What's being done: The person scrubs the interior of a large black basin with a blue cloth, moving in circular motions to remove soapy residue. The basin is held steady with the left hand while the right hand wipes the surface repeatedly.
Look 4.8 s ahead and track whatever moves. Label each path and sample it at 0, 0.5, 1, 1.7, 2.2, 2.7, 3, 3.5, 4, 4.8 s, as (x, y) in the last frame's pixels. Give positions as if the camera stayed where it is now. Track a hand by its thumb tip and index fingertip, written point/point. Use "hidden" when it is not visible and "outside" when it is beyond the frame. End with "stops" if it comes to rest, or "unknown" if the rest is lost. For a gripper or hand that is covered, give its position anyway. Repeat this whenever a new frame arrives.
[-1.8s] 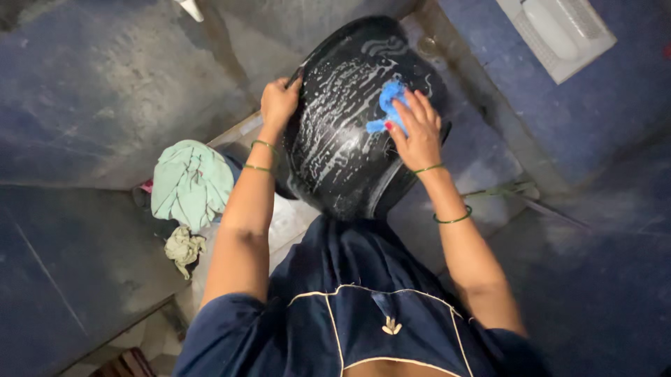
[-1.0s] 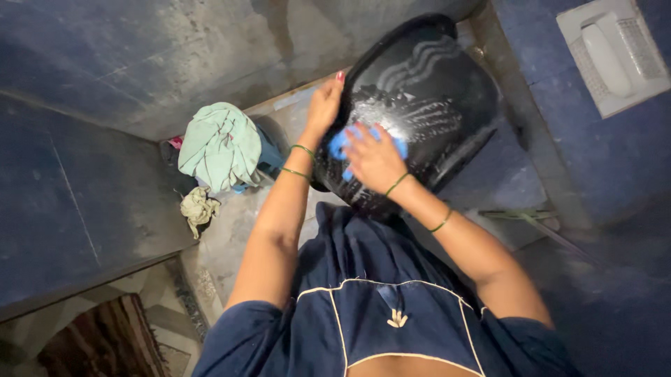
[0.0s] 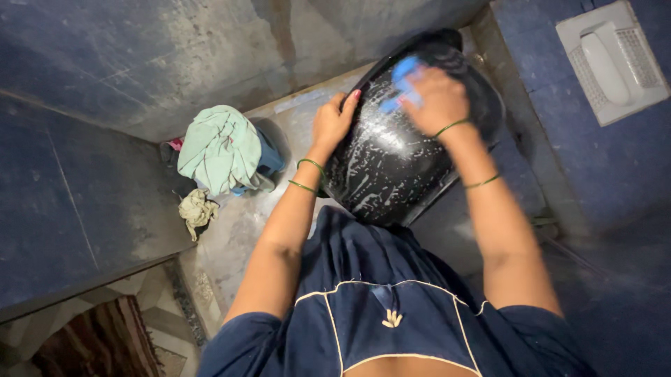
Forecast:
blue scrubbing cloth: (405, 82) (372, 144) (463, 72) (423, 62) (364, 146) (408, 104) (368, 139) (397, 110) (457, 76) (450, 76)
left hand: (355, 95)/(349, 102) (345, 86)/(339, 95) (338, 92)/(334, 102) (356, 98)/(356, 108) (349, 95)/(348, 106) (348, 95)/(345, 104) (346, 96)/(343, 104) (345, 96)/(341, 103) (340, 97)/(338, 103) (337, 97)/(336, 105)
right hand: (405, 104)/(412, 82) (364, 164)/(369, 143) (456, 79)/(466, 65) (419, 79)/(429, 56) (365, 169)/(364, 144) (406, 124)/(415, 108) (371, 158)/(372, 136) (397, 133)/(404, 115) (453, 87)/(462, 75) (443, 88)/(453, 76)

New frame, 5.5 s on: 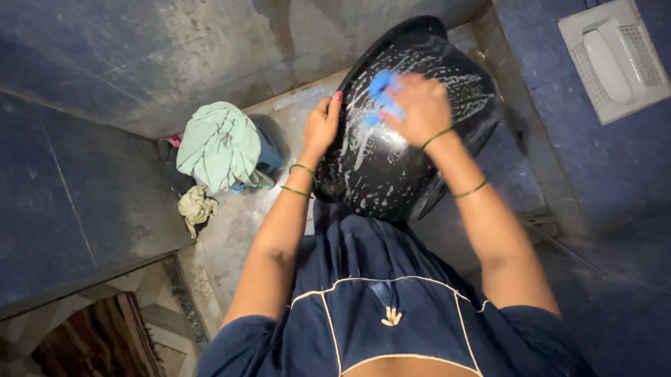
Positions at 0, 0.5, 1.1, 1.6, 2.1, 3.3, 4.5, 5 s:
blue scrubbing cloth: (384, 95) (358, 109) (370, 93) (450, 63) (390, 139) (474, 107) (469, 102) (416, 161)
left hand: (337, 96)/(336, 105) (336, 95)/(340, 101) (335, 97)/(334, 107) (324, 95)/(323, 100) (322, 97)/(308, 92) (433, 120)/(436, 89) stops
right hand: (385, 116)/(389, 95) (346, 136)/(348, 108) (376, 117)/(384, 94) (440, 78)/(450, 62) (389, 158)/(397, 134) (455, 119)/(481, 105) (454, 120)/(475, 101) (407, 179)/(423, 160)

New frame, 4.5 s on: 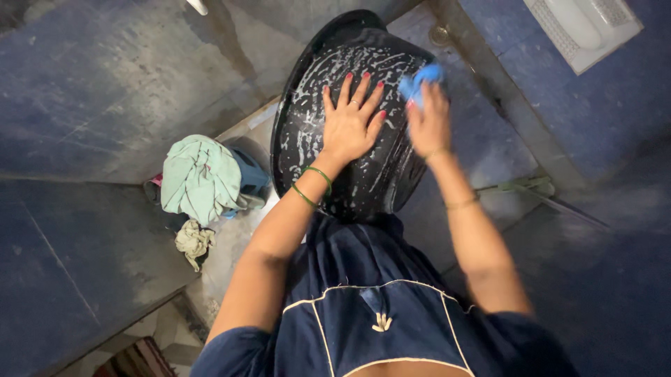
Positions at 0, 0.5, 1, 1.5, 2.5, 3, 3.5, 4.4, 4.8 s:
large black plastic basin: (353, 116) (359, 116) (356, 116) (358, 117) (360, 116) (354, 113) (350, 116) (362, 115) (367, 111)
blue scrubbing cloth: (420, 83) (381, 154) (431, 69) (429, 57) (408, 72) (407, 71) (397, 70) (393, 49) (340, 147)
left hand: (382, 114)/(380, 84) (379, 110)/(380, 83) (380, 111)/(381, 84) (380, 114)/(382, 87) (376, 110)/(377, 82) (368, 106)/(367, 81) (369, 111)/(365, 89) (311, 99)/(282, 85) (311, 97)/(282, 82)
right hand: (410, 104)/(427, 80) (376, 174)/(388, 152) (423, 84)/(435, 66) (425, 74)/(433, 58) (403, 96)/(412, 71) (399, 91)/(408, 68) (401, 91)/(405, 72) (391, 63)/(395, 48) (337, 166)/(334, 146)

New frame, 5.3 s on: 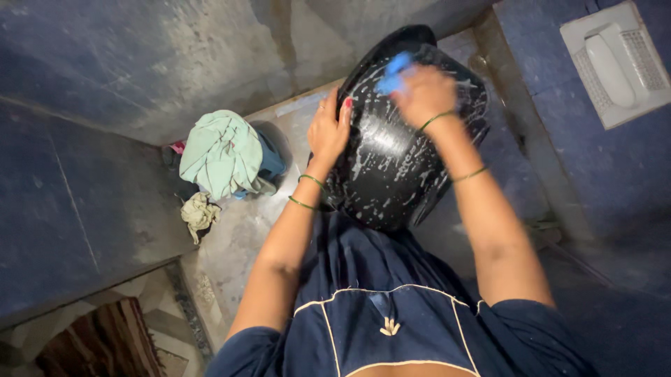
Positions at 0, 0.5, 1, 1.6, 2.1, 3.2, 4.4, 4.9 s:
large black plastic basin: (404, 130) (405, 128) (413, 124) (397, 127) (389, 125) stops
blue scrubbing cloth: (395, 73) (387, 72) (373, 158) (439, 98) (474, 82) (412, 132) (476, 83) (454, 110)
left hand: (349, 102)/(335, 86) (356, 105)/(339, 84) (360, 102)/(343, 80) (353, 107)/(336, 78) (404, 135)/(404, 105) (400, 137)/(403, 105) stops
right hand: (395, 97)/(404, 80) (391, 90)/(396, 76) (370, 174)/(370, 155) (436, 119)/(448, 98) (462, 93)/(478, 79) (403, 158)/(423, 132) (462, 92)/(479, 86) (438, 130)/(463, 110)

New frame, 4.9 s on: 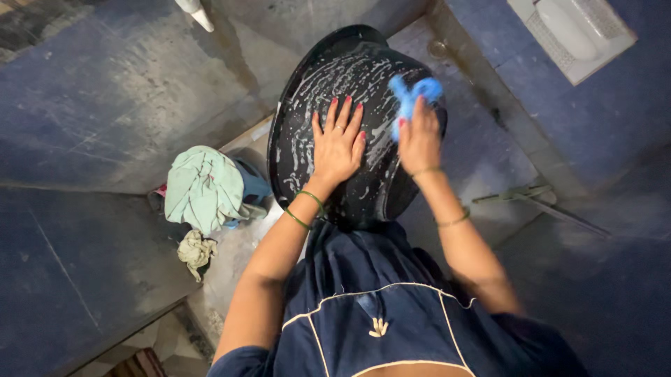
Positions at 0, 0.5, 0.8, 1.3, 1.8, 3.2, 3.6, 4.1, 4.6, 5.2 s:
large black plastic basin: (355, 127) (357, 126) (353, 129) (356, 127) (353, 128) (353, 126) (359, 128) (377, 121) (371, 128) (390, 135)
blue scrubbing cloth: (413, 97) (395, 119) (429, 84) (374, 142) (422, 73) (412, 67) (436, 88) (433, 99) (390, 111) (386, 51)
left hand: (363, 135)/(360, 106) (361, 134)/(357, 104) (361, 134)/(358, 105) (359, 136)/(355, 104) (363, 134)/(358, 105) (336, 101)/(323, 71) (316, 87)/(314, 97) (315, 156)/(312, 164) (318, 109)/(318, 119) (339, 117)/(340, 123)
right hand: (402, 120)/(422, 95) (385, 146)/(406, 120) (417, 102)/(434, 88) (366, 174)/(374, 145) (411, 94)/(426, 70) (412, 92)/(419, 71) (429, 112)/(441, 92) (428, 122)/(439, 100) (385, 134)/(391, 111) (374, 73)/(385, 56)

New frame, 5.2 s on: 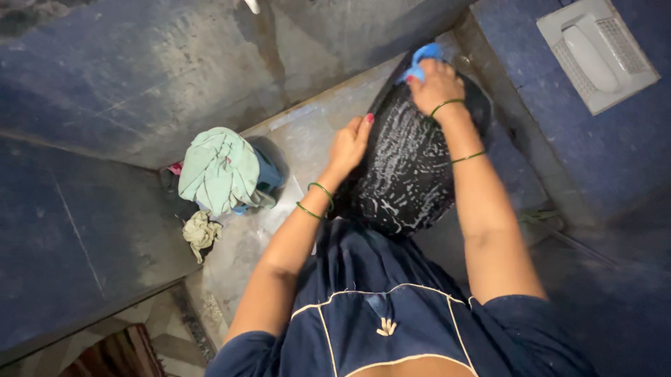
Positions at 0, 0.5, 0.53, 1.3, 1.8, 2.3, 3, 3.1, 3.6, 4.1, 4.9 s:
large black plastic basin: (414, 143) (409, 139) (411, 139) (413, 137) (414, 138) (414, 139) (417, 143) (417, 144) (409, 139) (407, 137) (400, 134)
blue scrubbing cloth: (421, 62) (360, 155) (361, 152) (362, 137) (378, 114) (402, 87) (424, 92) (434, 89) (394, 127) (403, 107) (351, 138)
left hand: (368, 118)/(366, 125) (358, 114)/(359, 126) (358, 115)/(359, 125) (356, 117)/(361, 116) (358, 119)/(363, 118) (363, 116)/(368, 117) (381, 126)/(369, 129) (380, 125)/(367, 127) (360, 120)/(353, 119) (362, 120)/(351, 122) (345, 112)/(343, 124)
right hand: (407, 82)/(419, 67) (353, 183)/(354, 164) (357, 177)/(359, 158) (359, 168)/(364, 152) (369, 147)/(375, 123) (387, 113)/(394, 86) (415, 116)/(425, 90) (421, 107)/(433, 83) (392, 154)/(398, 128) (395, 134)/(407, 106) (351, 167)/(353, 141)

